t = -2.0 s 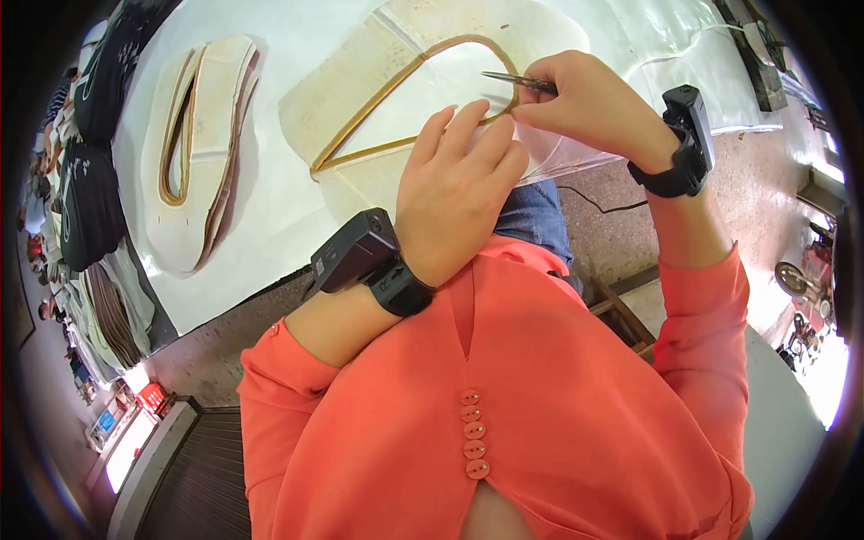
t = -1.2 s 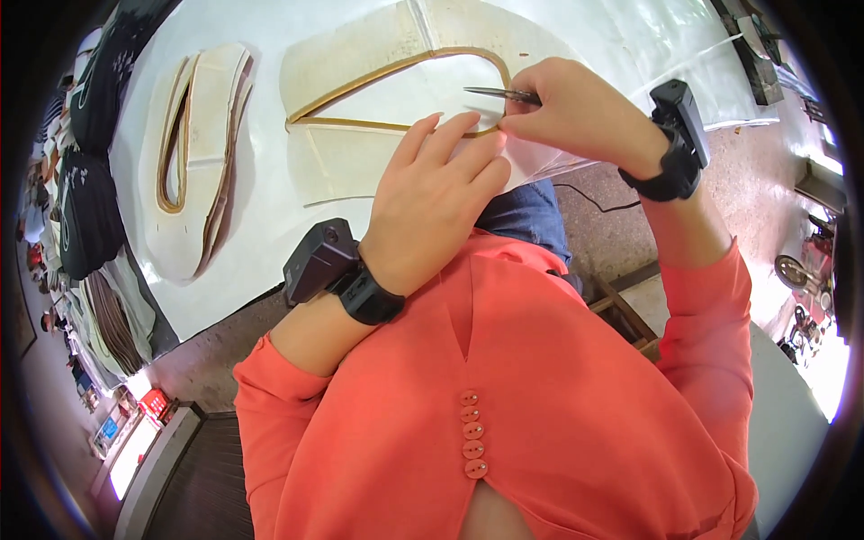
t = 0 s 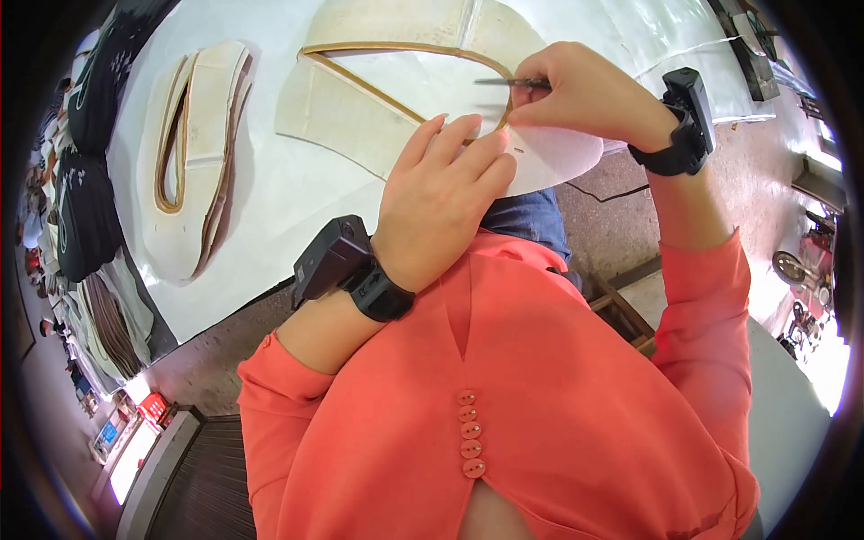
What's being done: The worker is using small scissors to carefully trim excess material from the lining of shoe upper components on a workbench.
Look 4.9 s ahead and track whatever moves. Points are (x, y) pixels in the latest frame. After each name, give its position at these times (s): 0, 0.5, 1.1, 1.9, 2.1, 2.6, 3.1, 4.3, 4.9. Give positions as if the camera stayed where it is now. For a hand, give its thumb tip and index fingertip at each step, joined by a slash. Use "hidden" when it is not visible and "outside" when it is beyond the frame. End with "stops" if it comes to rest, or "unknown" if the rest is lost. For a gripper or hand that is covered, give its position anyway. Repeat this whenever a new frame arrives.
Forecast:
small black thread scissors: (518, 82) (527, 93) (521, 86) (518, 65) (514, 68) (472, 131) (486, 124) (502, 93) (501, 98)
cream shoe upper with tan trim: (432, 89) (441, 87) (440, 87) (440, 80) (441, 75) (456, 91) stops
left hand: (487, 180)/(503, 162) (474, 182)/(494, 161) (482, 183)/(504, 161) (497, 158)/(517, 141) (492, 167)/(512, 150) (403, 195)/(398, 170) (454, 208)/(458, 192) (476, 189)/(495, 170) (475, 191)/(488, 174)
right hand: (519, 113)/(534, 105) (529, 123)/(539, 118) (526, 116)/(542, 107) (534, 96)/(549, 86) (532, 98)/(548, 88) (482, 155)/(499, 147) (486, 152)/(509, 144) (511, 123)/(528, 110) (506, 131)/(522, 122)

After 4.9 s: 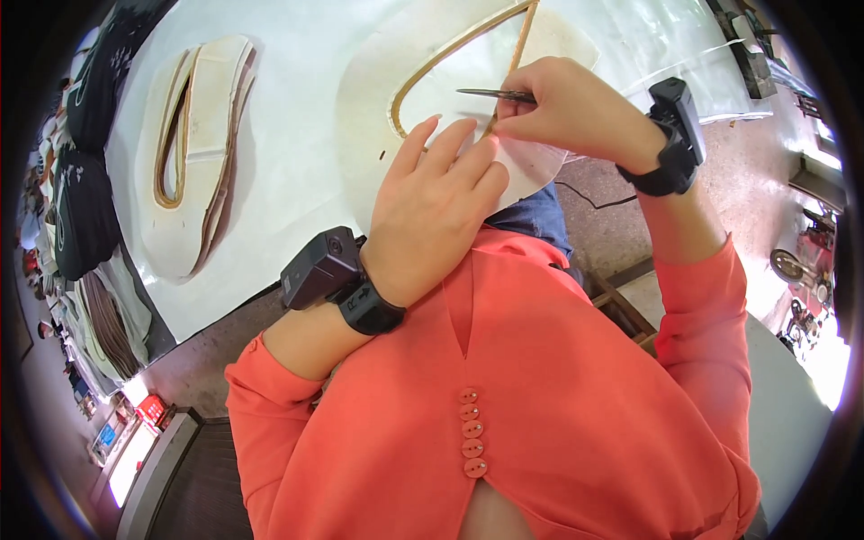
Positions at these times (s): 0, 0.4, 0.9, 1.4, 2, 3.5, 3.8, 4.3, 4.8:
small black thread scissors: (502, 94) (501, 81) (514, 63) (498, 101) (509, 75) (556, 38) (559, 29) (579, 58) (568, 131)
cream shoe upper with tan trim: (456, 88) (453, 87) (453, 88) (440, 114) (437, 111) (440, 115) (441, 116) (445, 117) (447, 110)
left hand: (477, 186)/(491, 169) (478, 186)/(492, 169) (491, 176)/(499, 159) (469, 194)/(470, 179) (471, 193)/(472, 181) (492, 137)/(517, 114) (498, 129)/(520, 109) (512, 103)/(535, 85) (525, 92)/(545, 80)
right hand: (507, 126)/(522, 118) (508, 112)/(523, 100) (518, 93)/(537, 79) (497, 131)/(517, 120) (510, 108)/(527, 101) (550, 70)/(565, 68) (551, 56)/(566, 57) (565, 63)/(565, 54) (592, 127)/(579, 114)

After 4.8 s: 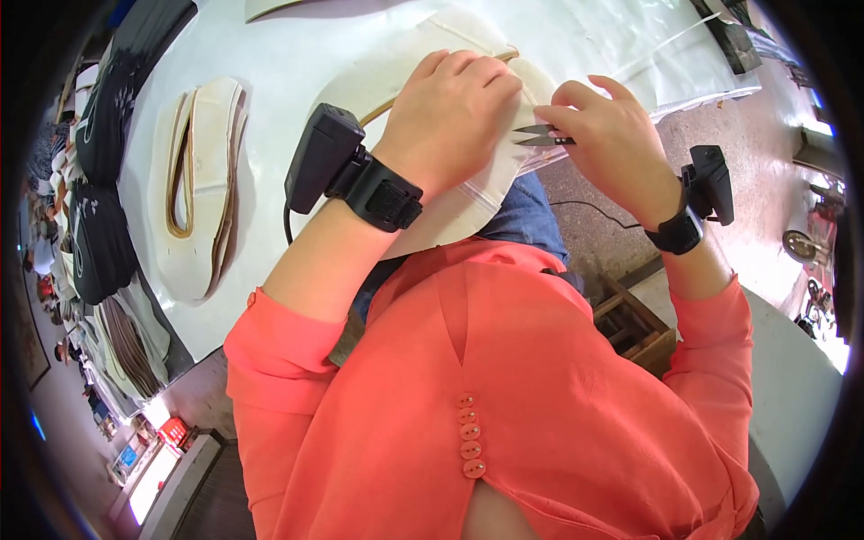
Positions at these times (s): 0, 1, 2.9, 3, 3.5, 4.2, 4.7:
small black thread scissors: (543, 135) (557, 112) (433, 147) (434, 146) (438, 77) (320, 183) (339, 163)
cream shoe upper with tan trim: (432, 128) (427, 117) outside stops
left hand: (493, 103)/(511, 88) (517, 130)/(527, 95) (167, 284)/(154, 276) (172, 280)/(158, 270) (381, 176)/(385, 164) (437, 200)/(438, 186) (474, 183)/(474, 170)
right hand: (567, 127)/(551, 116) (560, 111)/(590, 113) (417, 161)/(423, 149) (416, 162)/(423, 151) (387, 139)/(402, 121) (340, 274)/(287, 196) (363, 249)/(308, 188)

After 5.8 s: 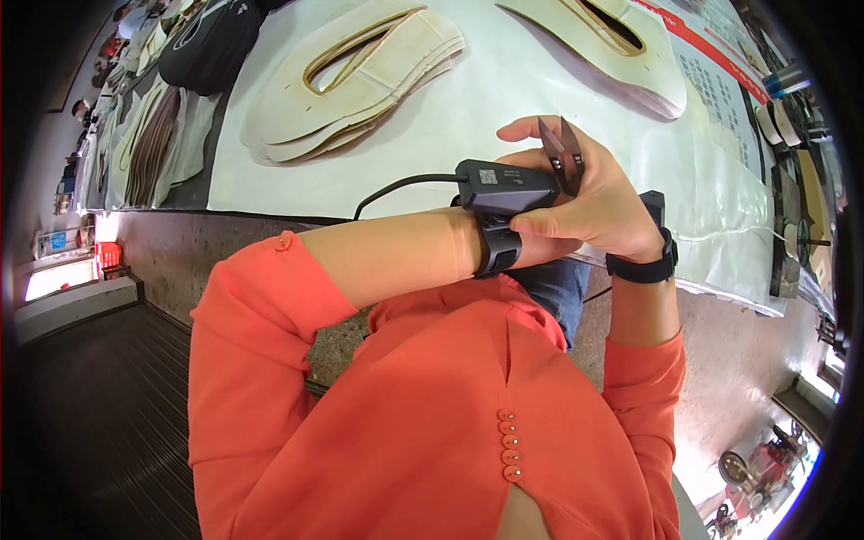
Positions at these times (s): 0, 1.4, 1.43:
small black thread scissors: (563, 155) (623, 151) (616, 156)
left hand: (574, 228)/(573, 221) (567, 181)/(571, 181) (569, 178)/(569, 179)
right hand: (516, 236)/(504, 134) (555, 163)/(572, 127) (551, 167)/(569, 132)

